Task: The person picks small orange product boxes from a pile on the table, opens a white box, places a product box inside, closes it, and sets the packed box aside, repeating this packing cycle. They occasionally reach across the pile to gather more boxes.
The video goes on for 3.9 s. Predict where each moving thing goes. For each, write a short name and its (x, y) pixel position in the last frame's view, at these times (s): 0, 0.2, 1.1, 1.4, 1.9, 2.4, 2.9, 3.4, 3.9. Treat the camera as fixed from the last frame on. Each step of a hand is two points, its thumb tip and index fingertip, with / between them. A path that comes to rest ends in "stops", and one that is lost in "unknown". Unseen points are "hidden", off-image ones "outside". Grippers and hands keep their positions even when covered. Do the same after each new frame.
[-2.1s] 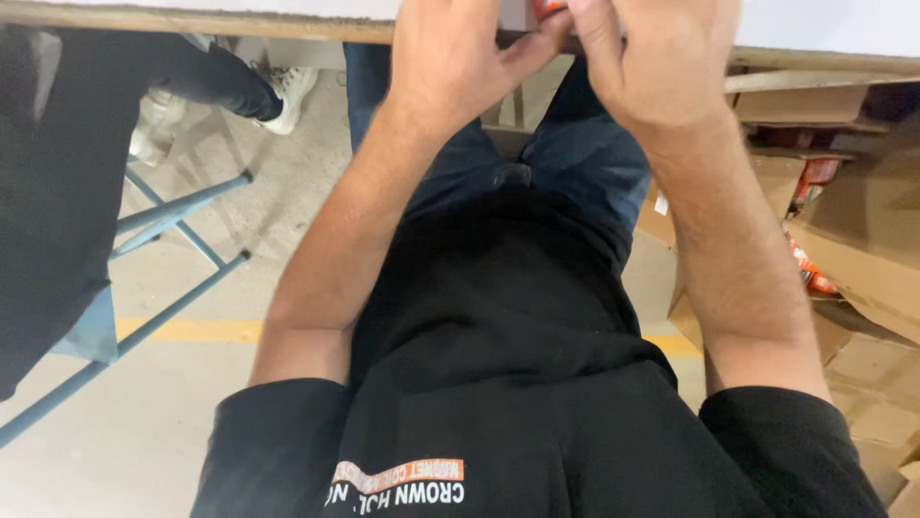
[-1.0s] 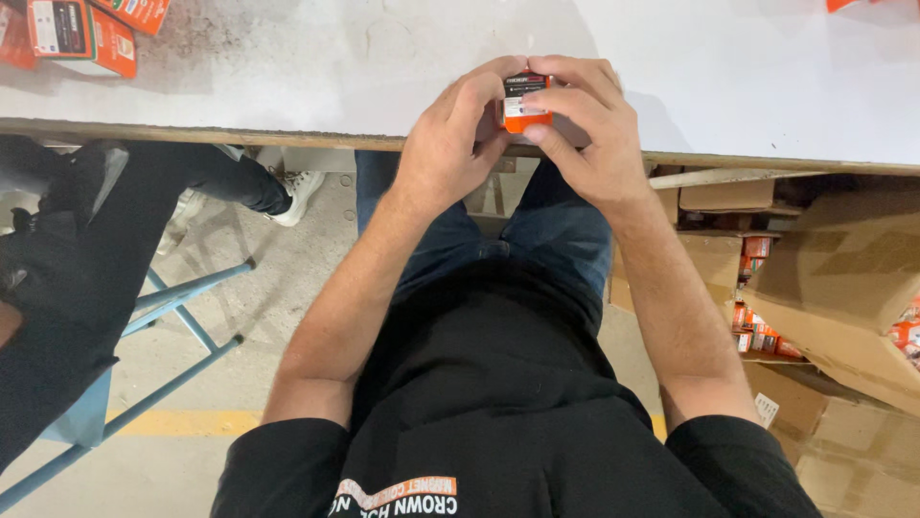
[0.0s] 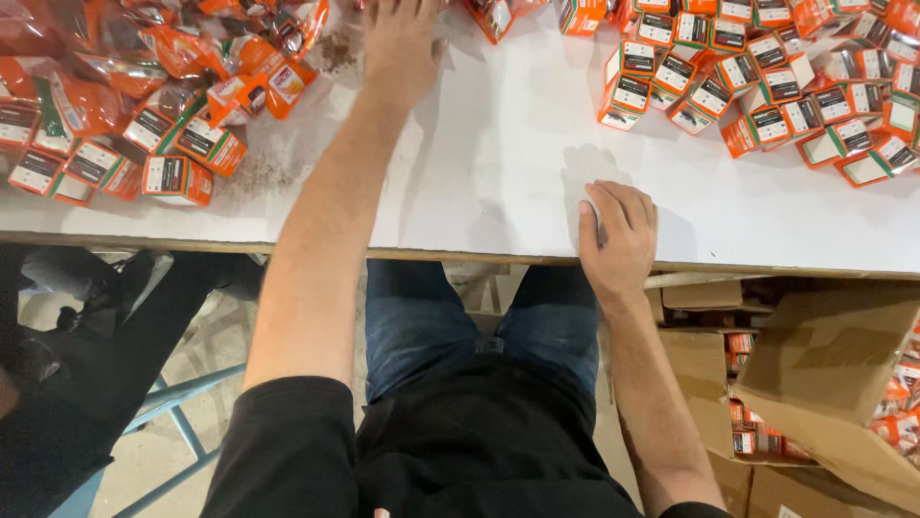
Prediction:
small orange product box: hidden hidden outside (461, 188) (485, 179) (502, 193) (498, 190) (483, 187) (479, 174)
orange plastic product pouch: hidden (457, 81) (544, 150) (542, 151) (565, 206) (530, 222) (532, 214) (494, 170) (480, 174)
orange plastic product pouch: hidden (482, 70) (521, 111) (513, 127) (516, 113) stops
left hand: (441, 34)/outside (475, 146)/(489, 104) outside (456, 203)/(474, 176) (472, 226)/(504, 207) (498, 256)/(515, 209) (494, 215)/(483, 182) (493, 214)/(475, 167) (490, 219)/(477, 170)
right hand: (585, 206)/(591, 190) (537, 189)/(547, 152) (527, 167)/(568, 114) (540, 147)/(555, 110) (566, 163)/(563, 149) (522, 174)/(521, 164) (526, 179)/(528, 162) (490, 198)/(495, 166) (475, 209)/(477, 169)

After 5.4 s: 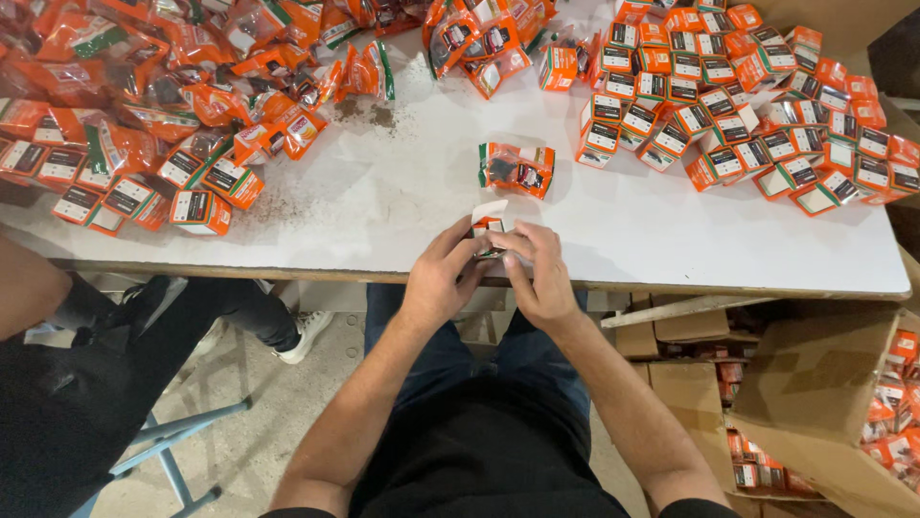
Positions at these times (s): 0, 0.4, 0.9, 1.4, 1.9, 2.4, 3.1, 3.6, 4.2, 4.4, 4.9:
small orange product box: (489, 237) (494, 247) (495, 248) (490, 249) (496, 250) (498, 248) (493, 247) (633, 166) (599, 141) stops
small orange product box: hidden hidden hidden hidden hidden hidden hidden hidden outside (335, 15) (501, 217)
orange plastic product pouch: (516, 168) (516, 168) (516, 168) (516, 168) (516, 168) (516, 168) (516, 168) (516, 168) (490, 226) (502, 214) (539, 226)
left hand: (484, 266)/(486, 238) (487, 267)/(472, 243) (485, 269)/(474, 229) (487, 270)/(487, 249) (484, 265)/(484, 252) (479, 272)/(482, 256) (478, 287)/(483, 269) (436, 238)/(443, 198) outside (338, 39)/(326, 13) (510, 240)/(492, 216)
right hand: (511, 255)/(520, 224) (500, 254)/(494, 226) (496, 265)/(493, 237) (498, 265)/(489, 244) (504, 265)/(492, 242) (507, 269)/(492, 241) (502, 273)/(492, 243) (604, 192)/(611, 166) (485, 243)/(489, 216) (504, 234)/(484, 217) (516, 217)/(522, 218)

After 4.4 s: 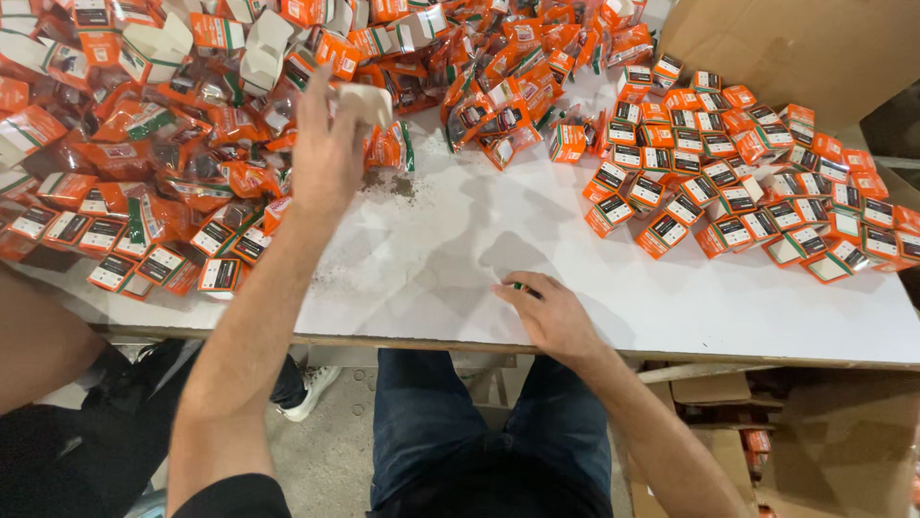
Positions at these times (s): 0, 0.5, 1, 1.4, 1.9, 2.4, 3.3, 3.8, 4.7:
small orange product box: (362, 108) (514, 285) (518, 291) (516, 301) (507, 306) (513, 307) stops
orange plastic product pouch: (517, 288) (556, 300) (561, 295) (575, 302) (517, 322) (517, 321) hidden hidden hidden
left hand: (364, 127)/(355, 107) (527, 315)/(508, 291) (514, 317)/(493, 315) (524, 330)/(500, 310) (522, 338)/(519, 284) (515, 347)/(509, 300) (512, 342)/(517, 319) (508, 336)/(500, 315) (508, 345)/(514, 325)
right hand: (520, 306)/(500, 289) (531, 289)/(537, 289) (541, 285)/(543, 274) (570, 307)/(586, 262) (524, 336)/(519, 304) (522, 326)/(522, 309) (541, 328)/(533, 298) (532, 339)/(518, 311) (538, 333)/(533, 320)

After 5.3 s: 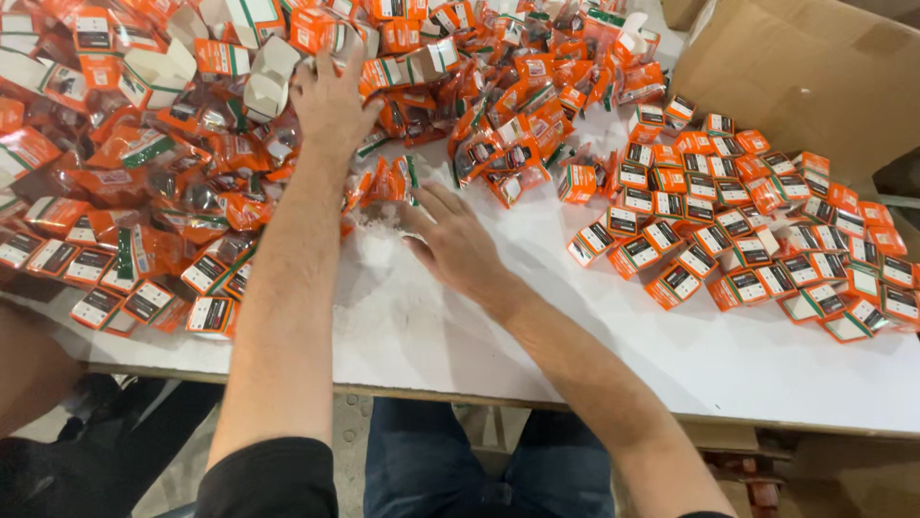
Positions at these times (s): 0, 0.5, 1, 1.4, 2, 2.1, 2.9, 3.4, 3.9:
small orange product box: hidden hidden hidden (405, 165) (516, 365) (508, 370) (510, 350) stops
small orange product box: hidden (359, 125) (486, 220) stops
orange plastic product pouch: (392, 181) (414, 201) (507, 308) (520, 328) (548, 370) (548, 369) (559, 382) (514, 351) (516, 358)
left hand: (380, 110)/(357, 50) (375, 167)/(357, 125) (388, 217)/(401, 183) (401, 222)/(407, 164) (482, 394)/(504, 370) (483, 395)/(493, 374) (505, 378)/(502, 334) (507, 381)/(505, 328) (509, 385)/(510, 344)
right hand: (409, 243)/(404, 205) (410, 219)/(418, 195) (500, 313)/(510, 297) (563, 347)/(557, 327) (529, 365)/(546, 339) (533, 362)/(548, 337) (549, 402)/(562, 356) (527, 382)/(518, 338) (526, 369)/(530, 353)

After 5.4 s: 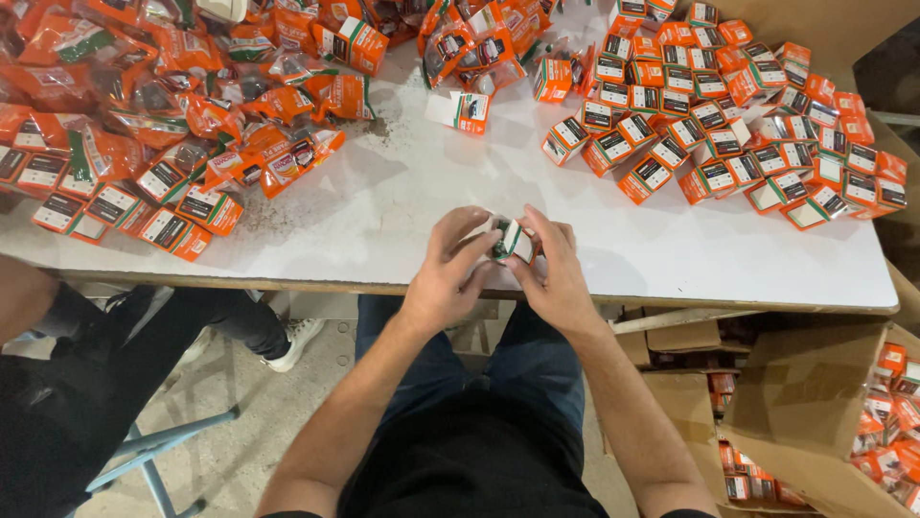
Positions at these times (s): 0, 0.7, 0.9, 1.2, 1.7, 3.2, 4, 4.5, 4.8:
small orange product box: (509, 242) (508, 235) (504, 242) (511, 250) (507, 252) (580, 159) stops
small orange product box: (461, 111) (461, 111) (461, 111) (461, 111) (461, 111) (418, 198) (472, 242) (496, 254) (500, 262)
orange plastic product pouch: hidden hidden hidden hidden hidden (480, 83) (545, 256) (533, 238) (530, 239)
left hand: (486, 264)/(494, 234) (486, 273)/(505, 240) (491, 269)/(494, 247) (495, 276)/(492, 257) (492, 274)/(491, 239) (429, 210)/(422, 168) (477, 264)/(462, 233) (471, 269)/(473, 253) (492, 301)/(478, 275)
right hand: (510, 263)/(530, 210) (513, 266)/(513, 235) (514, 254)/(507, 231) (518, 259)/(511, 235) (513, 264)/(510, 248) (454, 107)/(465, 88) (538, 248)/(531, 236) (508, 237)/(526, 209) (511, 237)/(513, 214)

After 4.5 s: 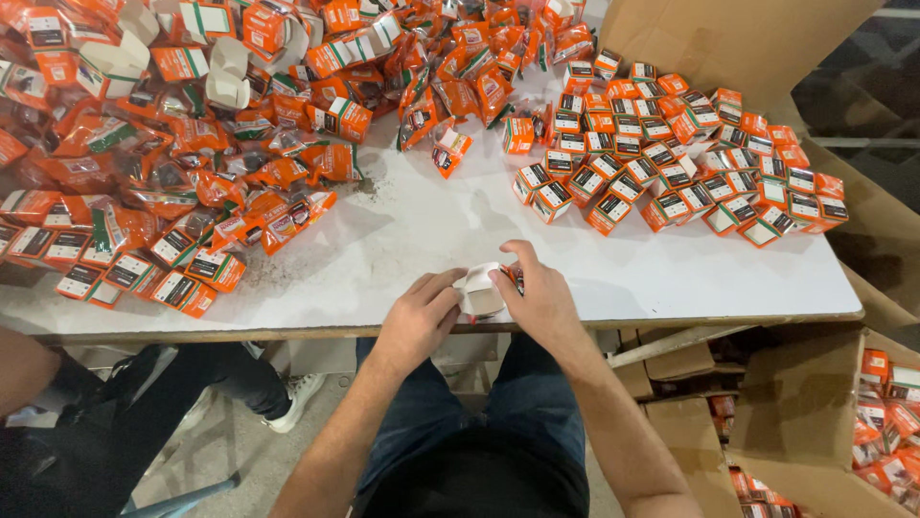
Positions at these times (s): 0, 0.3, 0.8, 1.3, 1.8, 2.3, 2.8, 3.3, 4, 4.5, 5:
orange plastic product pouch: (515, 275) (513, 276) (526, 294) (472, 274) (482, 268) (477, 276) (481, 294) hidden hidden hidden hidden
left hand: (460, 308)/(460, 293) (481, 337)/(465, 312) (472, 315)/(474, 266) (478, 318)/(460, 255) (476, 314)/(460, 245) (474, 319)/(477, 265) (473, 319)/(473, 282) (469, 316)/(476, 284) (472, 317)/(479, 298) (477, 314)/(467, 286) (474, 317)/(475, 307)
right hand: (492, 275)/(506, 249) (495, 276)/(495, 255) (517, 314)/(535, 274) (498, 326)/(469, 299) (510, 303)/(481, 274) (491, 308)/(479, 282) (489, 292)/(486, 280) (484, 302)/(492, 270) (494, 297)/(505, 265) (496, 311)/(489, 286) (498, 320)/(486, 291)

